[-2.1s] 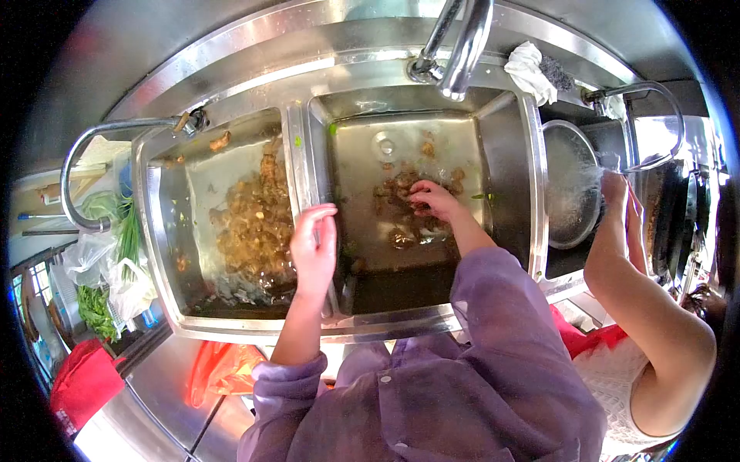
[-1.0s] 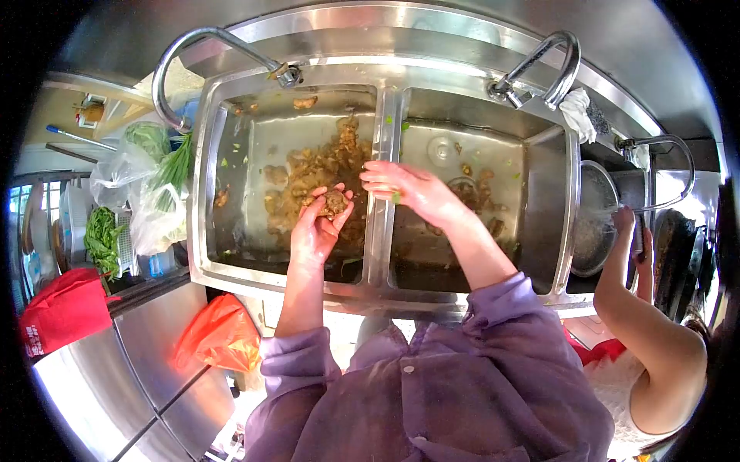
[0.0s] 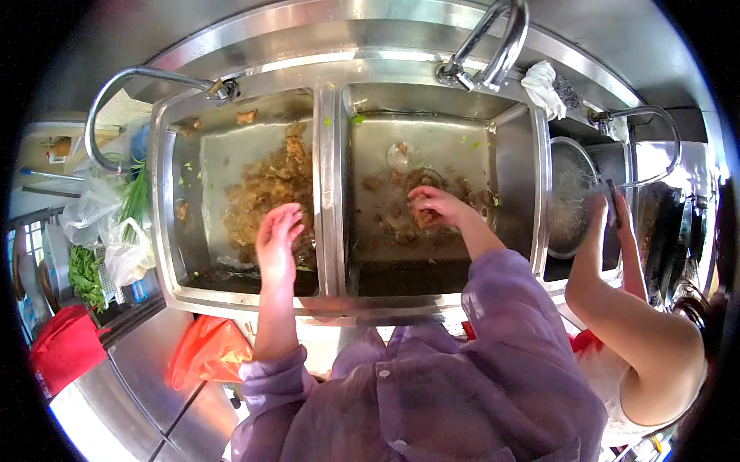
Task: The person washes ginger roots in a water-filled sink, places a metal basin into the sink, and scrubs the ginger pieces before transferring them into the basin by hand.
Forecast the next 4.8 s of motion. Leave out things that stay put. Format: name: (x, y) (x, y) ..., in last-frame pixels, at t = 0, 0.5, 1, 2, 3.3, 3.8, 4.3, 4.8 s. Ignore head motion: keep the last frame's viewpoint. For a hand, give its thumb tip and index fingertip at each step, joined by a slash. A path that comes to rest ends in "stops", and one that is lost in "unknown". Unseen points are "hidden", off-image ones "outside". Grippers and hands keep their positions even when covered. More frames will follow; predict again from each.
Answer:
handful of ginger pieces: (424, 213) (321, 227) (238, 263) hidden hidden hidden hidden hidden
handful of ginger with a green leaf scrap: hidden hidden hidden hidden (380, 221) (324, 213) hidden hidden
left hand: (288, 216)/(290, 206) (320, 245)/(308, 213) (211, 277)/(211, 268) (244, 256)/(242, 245) (320, 237)/(325, 238) (301, 195)/(326, 189) (248, 222)/(250, 218) (261, 219)/(263, 214)
right hand: (419, 206)/(412, 199) (346, 199)/(326, 186) (271, 221)/(265, 221) (397, 234)/(401, 227) (382, 202)/(369, 208) (353, 194)/(336, 185) (401, 209)/(412, 210) (412, 183)/(417, 172)

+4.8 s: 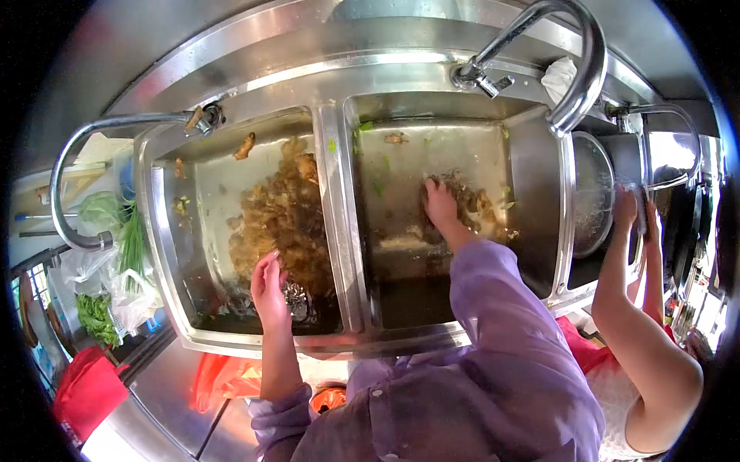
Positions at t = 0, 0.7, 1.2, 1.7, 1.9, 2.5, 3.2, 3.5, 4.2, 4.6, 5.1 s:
handful of ginger pieces: (432, 192) (386, 175) (288, 229) (266, 247) (271, 240) hidden hidden hidden hidden hidden hidden
handful of ginger pieces: hidden hidden hidden hidden hidden (473, 173) (473, 159) (423, 171) (292, 253) hidden hidden
handful of ginger pieces: hidden hidden hidden hidden hidden hidden hidden hidden hidden (390, 199) (399, 214)
left hand: (271, 264)/(272, 257) (289, 262)/(294, 255) (289, 238)/(293, 231) (250, 259)/(251, 250) (272, 251)/(258, 240) (290, 270)/(280, 259) (288, 264)/(283, 257) (295, 258)/(292, 251) (273, 246)/(286, 236) (277, 260)/(279, 251) (321, 242)/(329, 228)
right hand: (428, 195)/(432, 182) (383, 165)/(378, 162) (294, 217)/(278, 207) (267, 214)/(263, 236) (271, 214)/(275, 209) (378, 201)/(379, 197) (462, 146)/(480, 141) (419, 172)/(422, 165) (421, 172)/(421, 165) (383, 197)/(394, 181) (429, 172)/(381, 180)

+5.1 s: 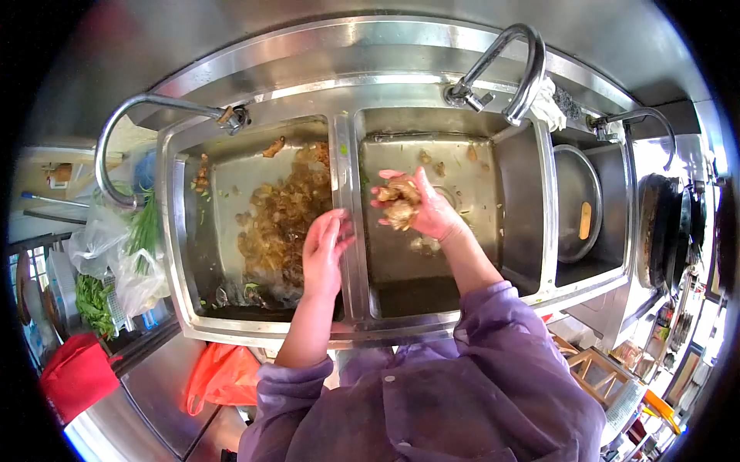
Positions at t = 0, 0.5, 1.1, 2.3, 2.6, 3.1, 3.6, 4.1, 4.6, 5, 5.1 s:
handful of ginger pieces: (399, 202) (286, 253) hidden hidden hidden hidden hidden hidden hidden hidden hidden
small ginger piece: hidden hidden hidden hidden (401, 231) (340, 176) hidden hidden hidden hidden hidden
small ginger piece: hidden hidden hidden (416, 151) (416, 151) (416, 151) (378, 166) (366, 146) hidden hidden hidden
small ginger piece: hidden hidden hidden (446, 144) (446, 144) (446, 144) (446, 144) (408, 148) (392, 150) (346, 166) (335, 205)
left hand: (333, 222)/(340, 212) (268, 239)/(283, 234) (273, 249)/(276, 244) (285, 246)/(293, 238) (289, 258)/(295, 253) (297, 252)/(302, 247) (298, 254)/(303, 249) (302, 251)/(309, 248) (298, 260)/(305, 256) (307, 252)/(313, 249) (313, 248)/(319, 244)
right hand: (423, 167)/(384, 174) (414, 184)/(413, 180) (425, 192)/(424, 183) (397, 176)/(393, 171) (397, 237)/(400, 227) (348, 186)/(348, 165) (385, 177)/(384, 164) (374, 146)/(365, 131) (397, 161)/(396, 156) (342, 190)/(341, 176) (321, 227)/(312, 211)

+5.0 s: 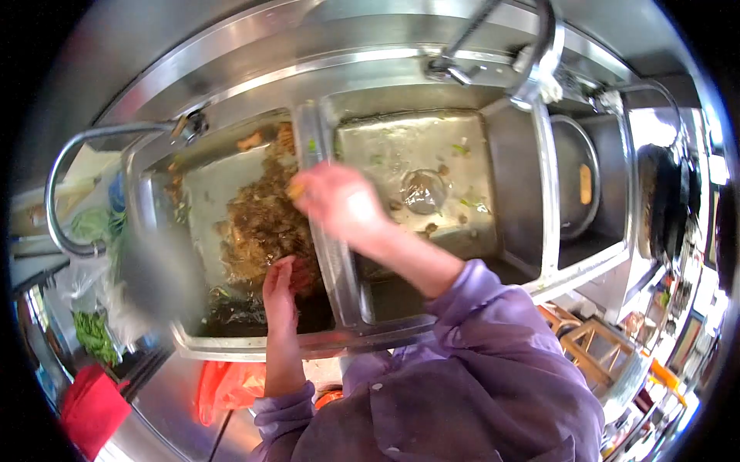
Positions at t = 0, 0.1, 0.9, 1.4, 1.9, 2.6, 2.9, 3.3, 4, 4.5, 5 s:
round metal drain stopper: (423, 191) (423, 191) (422, 192) (444, 182) stops
small ginger piece: (296, 189) (293, 235) hidden hidden hidden hidden hidden hidden hidden hidden hidden
handful of small ginger bits: hidden hidden hidden (393, 227) (420, 202) (396, 229) (364, 229) (269, 250) (390, 236) (398, 221) (404, 208)
left hand: (285, 264)/(292, 259) (290, 259)/(298, 254) (404, 235)/(399, 226) (408, 229)/(402, 225) (421, 185)/(424, 189) (385, 212)/(400, 213) (353, 209)/(364, 208) (257, 237)/(263, 231) (407, 248)/(404, 241) (408, 243)/(407, 237) (411, 197)/(411, 192)
right hand: (311, 195)/(310, 178) (294, 239)/(282, 223) (410, 175)/(412, 168) (473, 176)/(473, 169) (464, 150)/(470, 150) (415, 202)/(414, 188) (429, 180)/(431, 167) (418, 183)/(423, 165) (372, 203)/(371, 202) (455, 183)/(457, 172) (471, 165)/(471, 159)

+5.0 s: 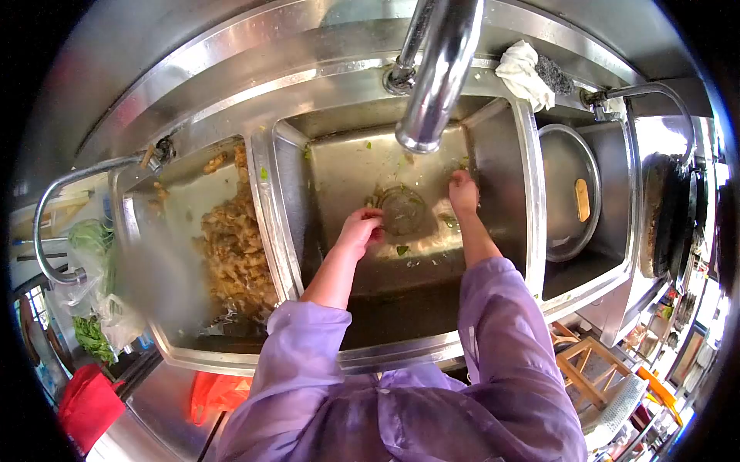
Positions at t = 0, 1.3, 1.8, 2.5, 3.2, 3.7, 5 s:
round metal drain stopper: (401, 211) hidden (386, 213) (392, 210) (361, 174) stops
handful of small ginger bits: (373, 231) (311, 238) hidden hidden hidden hidden hidden
left hand: (380, 220)/(381, 214) (321, 244)/(317, 229) (234, 307)/(224, 293) (242, 305)/(238, 297) (246, 303)/(243, 297) (249, 306)/(246, 304) (249, 303)/(248, 301)
right hand: (452, 182)/(453, 175) (338, 213)/(337, 196) (390, 213)/(400, 199) (395, 209)/(417, 196) (396, 161)/(397, 163) (394, 209)/(397, 205) (400, 213)/(404, 207)

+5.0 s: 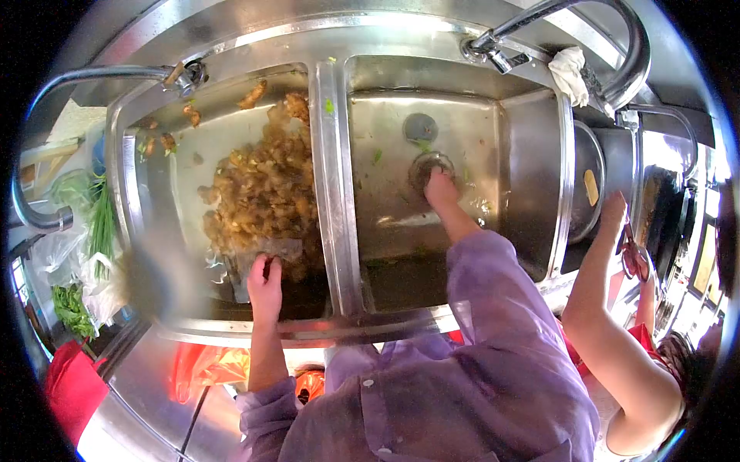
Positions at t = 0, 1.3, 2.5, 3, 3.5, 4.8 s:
left hand: (275, 260)/(273, 259) (279, 264)/(280, 261) (281, 267)/(280, 267) (280, 265)/(281, 263) (276, 265)/(278, 263) (235, 302)/(230, 278)
right hand: (432, 178)/(435, 173) (418, 163)/(414, 162) (443, 177)/(439, 169) (456, 159)/(455, 154) (411, 154)/(413, 148) (247, 285)/(255, 270)

